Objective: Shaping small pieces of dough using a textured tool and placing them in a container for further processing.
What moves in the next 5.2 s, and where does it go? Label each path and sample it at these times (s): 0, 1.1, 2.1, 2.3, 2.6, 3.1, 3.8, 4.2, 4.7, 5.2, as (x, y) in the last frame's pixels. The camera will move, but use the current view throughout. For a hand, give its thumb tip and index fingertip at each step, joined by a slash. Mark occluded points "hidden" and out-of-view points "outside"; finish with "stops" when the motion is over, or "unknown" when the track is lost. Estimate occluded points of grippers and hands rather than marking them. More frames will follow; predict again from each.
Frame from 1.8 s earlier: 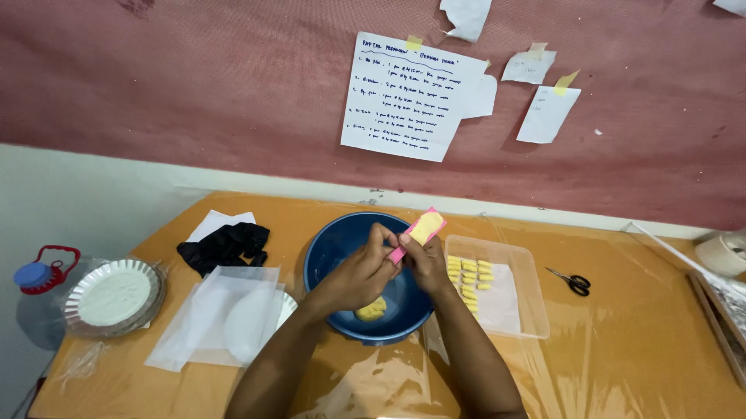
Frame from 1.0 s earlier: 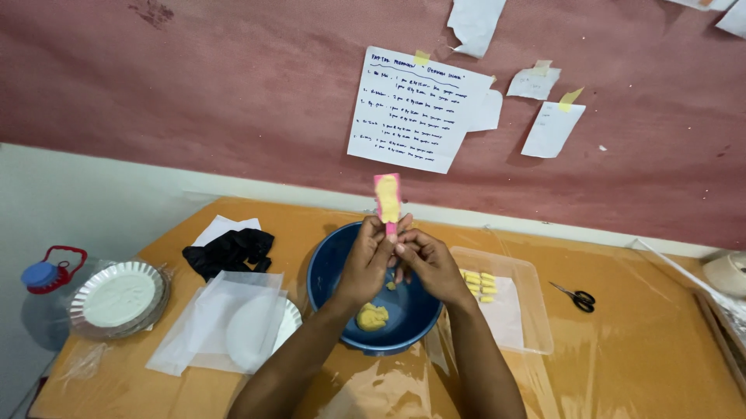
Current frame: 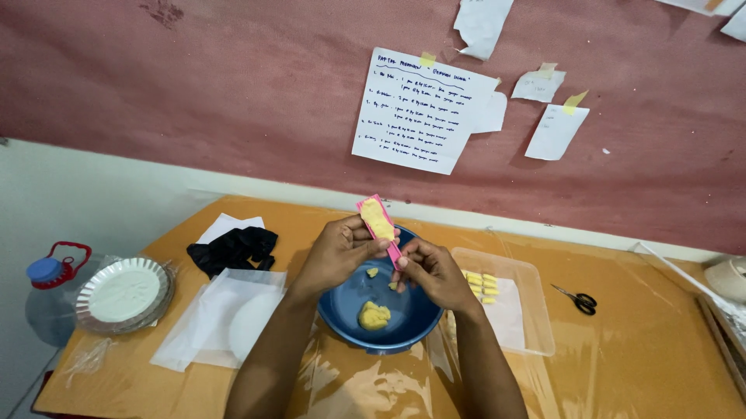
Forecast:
left hand: (391, 243)/(391, 223) (400, 241)/(396, 232) (394, 237)/(384, 220) (392, 231)/(382, 222) (395, 237)/(381, 222) (386, 227)/(377, 225) (380, 221)/(373, 223) (373, 226)/(363, 210) (372, 223)/(366, 218) (381, 228)/(375, 215)
right hand: (398, 259)/(396, 265) (393, 255)/(394, 284) (391, 253)/(390, 282) (390, 253)/(389, 282) (391, 252)/(390, 281) (387, 254)/(388, 282) (385, 256)/(385, 285) (385, 256)/(387, 285) (385, 257)/(387, 285) (390, 251)/(387, 278)

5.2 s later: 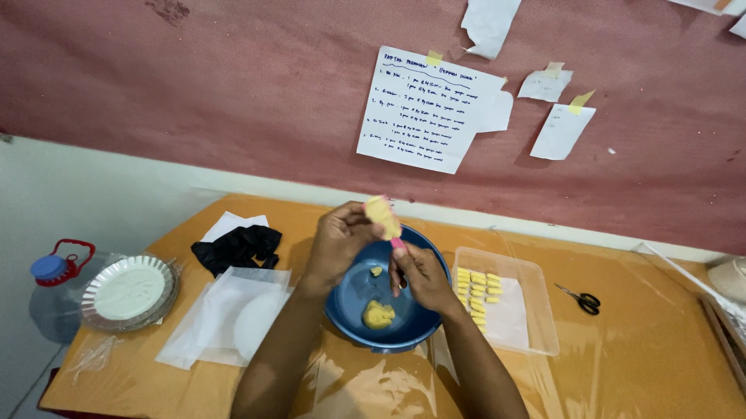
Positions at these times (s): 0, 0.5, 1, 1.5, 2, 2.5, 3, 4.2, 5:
pink ridged plastic paddle: (385, 221) (392, 224) (404, 236) (414, 244) (411, 245) (416, 249) (416, 253) (403, 258) (375, 233)
yellow dough piece: (382, 216) (397, 221) (409, 233) (418, 240) (414, 242) (419, 247) (420, 251) (405, 258) (379, 230)
left hand: (387, 226)/(381, 213) (386, 236)/(394, 238) (402, 251)/(400, 252) (406, 258)/(410, 263) (401, 263)/(408, 265) (404, 273)/(413, 269) (406, 276)/(409, 269) (403, 284)/(393, 269) (390, 259)/(392, 235)
right hand: (395, 249)/(392, 276) (434, 229)/(422, 231) (413, 246)/(413, 248) (418, 251)/(412, 261) (411, 256)/(417, 262) (419, 261)/(420, 273) (427, 267)/(413, 277) (427, 244)/(425, 259) (406, 240)/(415, 242)

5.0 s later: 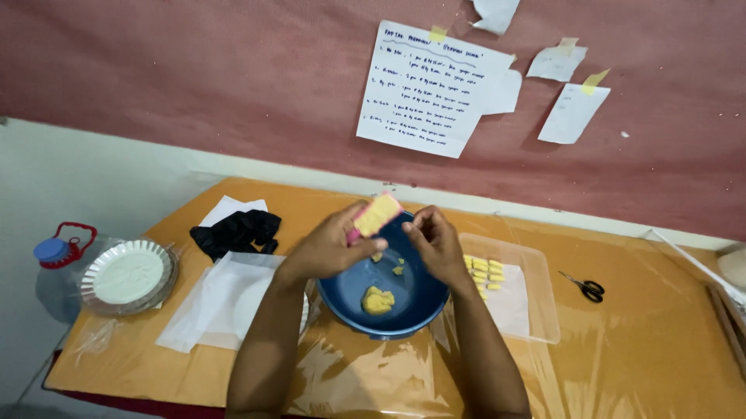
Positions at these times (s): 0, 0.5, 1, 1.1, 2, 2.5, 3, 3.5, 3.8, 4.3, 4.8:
pink ridged plastic paddle: (373, 218) (371, 207) (378, 214) (380, 215) (405, 228) (421, 225) (427, 227) (432, 235) (431, 236) (427, 234) (418, 222)
yellow dough piece: (377, 214) (374, 205) (382, 211) (383, 212) (410, 224) (426, 221) (433, 222) (438, 231) (436, 234) (432, 231) (423, 218)
left hand: (388, 244)/(390, 219) (381, 233)/(373, 221) (384, 239)/(381, 216) (386, 239)/(383, 216) (384, 254)/(389, 233) (394, 257)/(400, 253) (400, 259)/(407, 255) (403, 261)/(409, 258) (403, 261)/(408, 261) (398, 261)/(406, 259) (389, 259)/(399, 247)
right hand: (406, 224)/(415, 226) (419, 232)/(411, 231) (420, 227)/(414, 218) (416, 230)/(411, 221) (402, 252)/(394, 236) (411, 235)/(405, 246) (415, 230)/(410, 253) (430, 226)/(421, 246) (438, 227)/(420, 242) (443, 221)/(417, 228) (393, 244)/(459, 183)

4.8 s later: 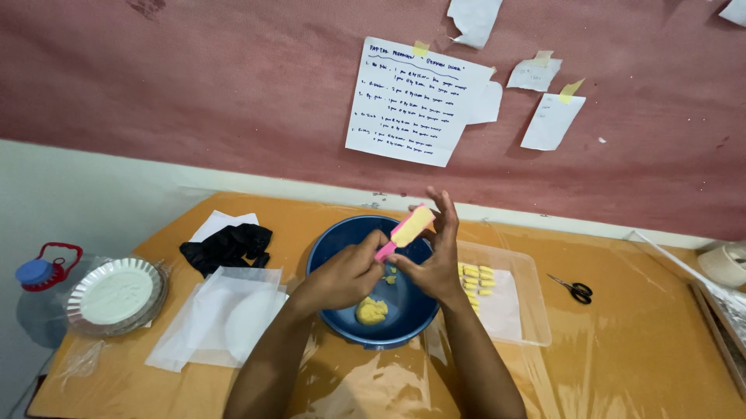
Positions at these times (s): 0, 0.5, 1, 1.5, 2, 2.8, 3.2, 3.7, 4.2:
pink ridged plastic paddle: (408, 229) (409, 233) (410, 236) (407, 236) (406, 238) (401, 238) (399, 239) (395, 238) (392, 241)
left hand: (381, 267)/(390, 255) (377, 271)/(389, 259) (374, 269)/(389, 255) (372, 271)/(386, 256) (374, 269)/(381, 249) (368, 266)/(377, 258) stops
right hand: (384, 252)/(446, 191) (396, 239)/(447, 199) (395, 245)/(436, 197) (394, 239)/(440, 190) (379, 249)/(434, 188) (409, 235)/(454, 181) (396, 246)/(442, 184) (416, 235)/(431, 213) (407, 240)/(424, 226)

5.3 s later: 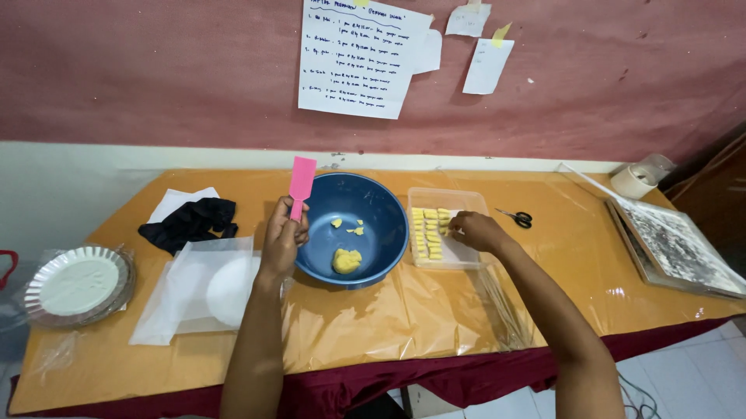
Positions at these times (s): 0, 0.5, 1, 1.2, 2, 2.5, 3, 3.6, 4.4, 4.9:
pink ridged plastic paddle: (302, 183) (303, 183) (302, 184) (302, 185) (303, 186) (303, 185) (302, 185) (303, 186) (312, 186) (332, 176)
small yellow dough piece: (337, 222) (337, 222) (337, 222) (337, 222) (337, 222) (337, 222) (337, 222) (337, 222) (353, 190) (366, 165)
left hand: (300, 222)/(306, 209) (300, 224)/(307, 210) (299, 224)/(306, 211) (299, 225)/(307, 211) (298, 225)/(307, 212) (298, 227)/(306, 212) (298, 226)/(306, 212) (298, 224)/(306, 211) (303, 222)/(312, 212) (319, 196)/(328, 207)
right hand: (452, 235)/(450, 231) (449, 242)/(446, 235) (447, 243)/(444, 234) (446, 240)/(446, 232) (449, 240)/(446, 231) (446, 239)/(443, 230) (445, 240)/(443, 230) (440, 239)/(439, 229) (335, 231)/(329, 225) (365, 169)/(367, 158)

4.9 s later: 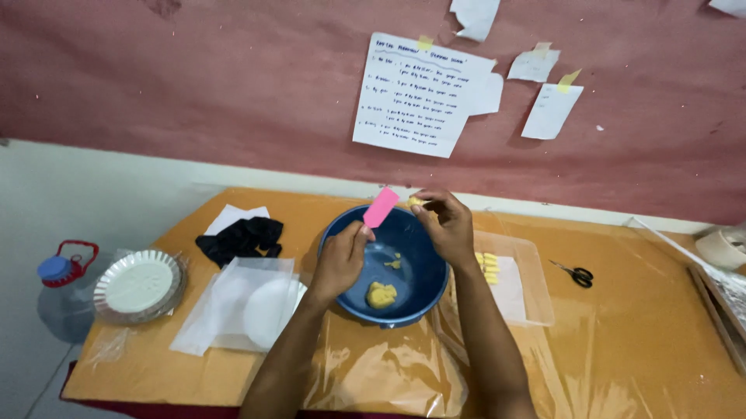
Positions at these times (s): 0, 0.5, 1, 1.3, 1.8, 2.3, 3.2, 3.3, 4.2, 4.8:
pink ridged plastic paddle: (380, 209) (408, 196) (417, 208) (423, 218) (422, 221) (421, 221) (420, 222) stops
small yellow dough piece: (415, 203) (413, 195) (419, 208) (421, 218) (415, 224) stops
left hand: (365, 228)/(373, 240) (390, 212)/(389, 229) (390, 221)/(393, 241) (399, 223)/(396, 245) (401, 225)/(396, 250) (397, 228)/(396, 251) (398, 229)/(397, 253) (398, 228)/(394, 252) (396, 232)/(390, 256) (391, 231)/(388, 258)
right hand: (413, 206)/(416, 195) (408, 200)/(411, 197) (448, 208)/(445, 191) (423, 210)/(408, 227) (416, 214)/(402, 230) (427, 216)/(407, 235) (422, 218)/(403, 236) (413, 222)/(398, 236) (400, 225)/(392, 258) (399, 233)/(399, 255)

